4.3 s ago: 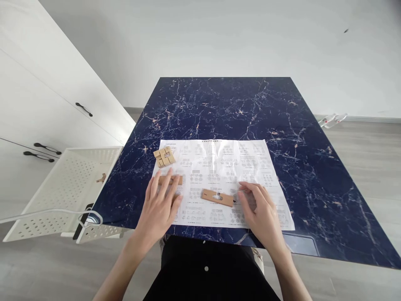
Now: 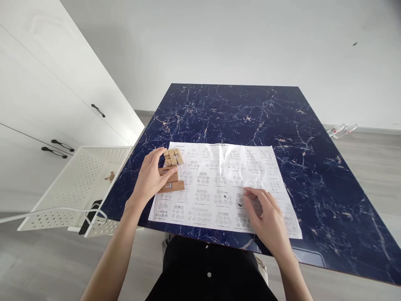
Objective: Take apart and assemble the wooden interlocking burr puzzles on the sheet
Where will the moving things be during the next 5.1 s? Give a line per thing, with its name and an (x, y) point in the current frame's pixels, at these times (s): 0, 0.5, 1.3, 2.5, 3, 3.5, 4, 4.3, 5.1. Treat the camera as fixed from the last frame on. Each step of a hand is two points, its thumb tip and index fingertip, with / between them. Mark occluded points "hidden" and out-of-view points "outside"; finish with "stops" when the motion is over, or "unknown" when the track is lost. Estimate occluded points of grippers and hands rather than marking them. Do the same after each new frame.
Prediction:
pale notched wooden block: (167, 158) (167, 157) (169, 151) (175, 146) (175, 146) (209, 171) (216, 186) (221, 196) (210, 187)
pale notched wooden block: (174, 157) (173, 155) (174, 150) (178, 144) (179, 145) (215, 168) (224, 181) (230, 190) (230, 190)
pale notched wooden block: (179, 156) (179, 154) (179, 149) (181, 143) (183, 143) (220, 167) (236, 195) (238, 195) (248, 195)
left hand: (175, 168)/(169, 149) (182, 162)/(177, 146) (183, 159)/(179, 139) (188, 151)/(183, 139) (189, 152)/(185, 138) (229, 187)/(227, 159) (252, 214)/(243, 184) (234, 215)/(226, 178) (209, 193)/(211, 188)
right hand: (245, 199)/(243, 192) (245, 199)/(243, 192) (245, 198)/(243, 192) (245, 198)/(243, 192) (245, 198)/(243, 192) (245, 198)/(243, 191) (251, 195)/(248, 190) (246, 197)/(245, 189) (242, 205)/(251, 181)

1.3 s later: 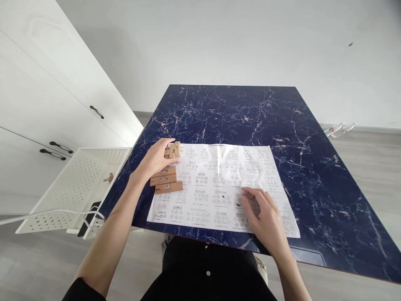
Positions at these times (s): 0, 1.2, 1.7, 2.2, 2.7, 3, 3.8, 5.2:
pale notched wooden block: (167, 152) (173, 146) (173, 147) (207, 171) (214, 186) (219, 196) (208, 188) (218, 211)
pale notched wooden block: (172, 150) (177, 145) (177, 145) (212, 169) (221, 181) (228, 190) stops
pale notched wooden block: (177, 150) (180, 144) (181, 144) (218, 167) (234, 195) (236, 195) (246, 195) (227, 207)
left hand: (181, 160)/(177, 140) (186, 151)/(181, 140) (187, 153)/(183, 138) (227, 187)/(225, 160) (249, 213)/(241, 185) (232, 215)/(224, 178) (208, 193)/(209, 188) (225, 212)/(229, 199)
right hand: (243, 198)/(241, 192) (243, 198)/(241, 192) (243, 198)/(241, 192) (243, 198)/(241, 191) (249, 195)/(246, 190) (244, 197)/(243, 189) (240, 205)/(248, 181) (230, 218)/(226, 208)

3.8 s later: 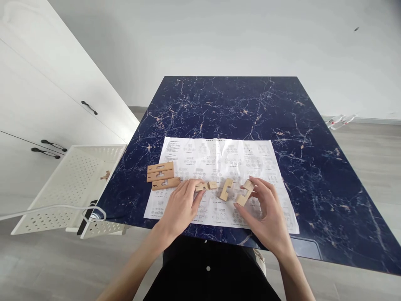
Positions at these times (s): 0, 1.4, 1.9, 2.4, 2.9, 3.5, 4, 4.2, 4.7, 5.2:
pale notched wooden block: (206, 186) (216, 209) (219, 209) (220, 212) (221, 215) (221, 214) (220, 215) (220, 215) (218, 214) (201, 195)
pale notched wooden block: (244, 192) (225, 206) (222, 207) (224, 207) (223, 209) (221, 208) (220, 208) (220, 209) (218, 208) (199, 188)
left hand: (205, 191)/(206, 186) (223, 211)/(227, 197) (227, 220)/(223, 195) (227, 225)/(220, 194) (229, 234)/(221, 196) (230, 235)/(223, 201) (230, 235)/(223, 202) (230, 235)/(223, 203) (228, 234)/(220, 203) (208, 209)/(198, 184)
right hand: (238, 202)/(247, 178) (229, 217)/(225, 207) (228, 214)/(231, 202) (229, 214)/(223, 198) (227, 213)/(221, 203) (228, 210)/(218, 204) (227, 209)/(217, 204) (226, 209)/(218, 204) (225, 208)/(215, 202) (221, 200)/(230, 187)

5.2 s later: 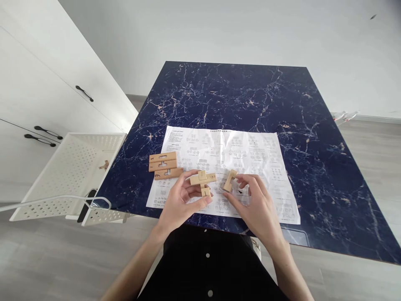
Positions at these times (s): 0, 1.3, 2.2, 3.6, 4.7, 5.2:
pale notched wooden block: (204, 185) (204, 188) (213, 200) (216, 203) (243, 172) (279, 147)
pale notched wooden block: (230, 181) (226, 189) (222, 202) (221, 205) (247, 179) (278, 152)
pale notched wooden block: (203, 178) (203, 181) (211, 194) (215, 197) (244, 171) (280, 146)
left hand: (213, 199)/(201, 174) (210, 204)/(200, 175) (219, 217)/(209, 185) (221, 221)/(214, 187) (216, 224)/(207, 176) (212, 208)/(213, 188)
right hand: (225, 190)/(233, 178) (226, 189)/(218, 190) (224, 195)/(238, 227) (224, 205)/(229, 225) (249, 173)/(246, 197) (278, 145)/(273, 156)

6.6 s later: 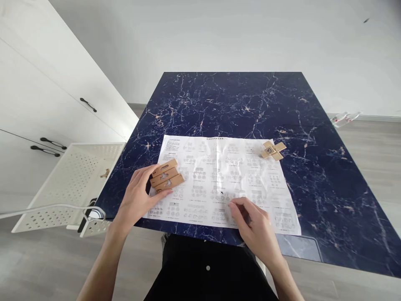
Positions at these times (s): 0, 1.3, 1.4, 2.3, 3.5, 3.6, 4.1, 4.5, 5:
flat slotted wooden slat marked 1: (164, 168) (195, 177) (195, 178) (188, 190) hidden hidden hidden hidden hidden
flat slotted wooden slat marked 2: (164, 176) (198, 188) (197, 188) (191, 175) (198, 184) (198, 184) (199, 187) (196, 183) (201, 189)
flat slotted wooden slat marked 3: (169, 184) (203, 199) (203, 201) (202, 187) (209, 189) (209, 190) (208, 190) (206, 192) (203, 188)
left hand: (171, 188)/(161, 166) (191, 181)/(189, 185) (190, 180)/(189, 184) (188, 186)/(190, 178) (197, 196)/(194, 196) (197, 196)/(194, 197) (197, 199)/(194, 201) (194, 196)/(191, 198) (195, 197)/(192, 197)
right hand: (230, 206)/(229, 212) (207, 202)/(212, 188) (204, 204)/(212, 194) (213, 191)/(213, 209) (215, 195)/(211, 201) (215, 195)/(211, 201) (216, 196)/(212, 202) (208, 203)/(207, 218) (204, 201)/(206, 215)

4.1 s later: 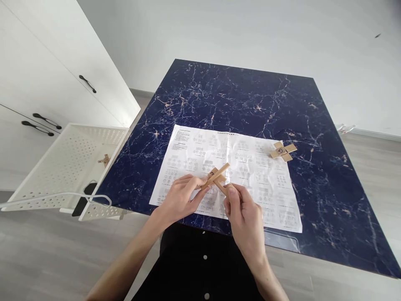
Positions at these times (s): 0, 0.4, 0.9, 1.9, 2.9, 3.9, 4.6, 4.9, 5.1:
flat slotted wooden slat marked 1: hidden hidden hidden (201, 182) (209, 180) (240, 197) (226, 201) (224, 200) (223, 199)
flat slotted wooden slat marked 2: (213, 177) (211, 173) (216, 180) (225, 190) (237, 192) (232, 184) (226, 183) hidden hidden
flat slotted wooden slat marked 3: (221, 181) (219, 183) (217, 179) (221, 185) (235, 189) (237, 200) (229, 202) stops
left hand: (209, 189)/(205, 191) (205, 186)/(203, 188) (207, 187)/(205, 187) (208, 193)/(212, 195) (205, 185)/(200, 187) (256, 182)/(257, 185) (245, 183)/(247, 188) (239, 185)/(242, 187) (232, 187)/(240, 186)
right hand: (230, 188)/(223, 194) (222, 193)/(219, 208) (218, 191)/(218, 205) (222, 199)/(222, 211) (235, 203)/(237, 213) (230, 206)/(227, 215) (229, 206)/(221, 206) stops

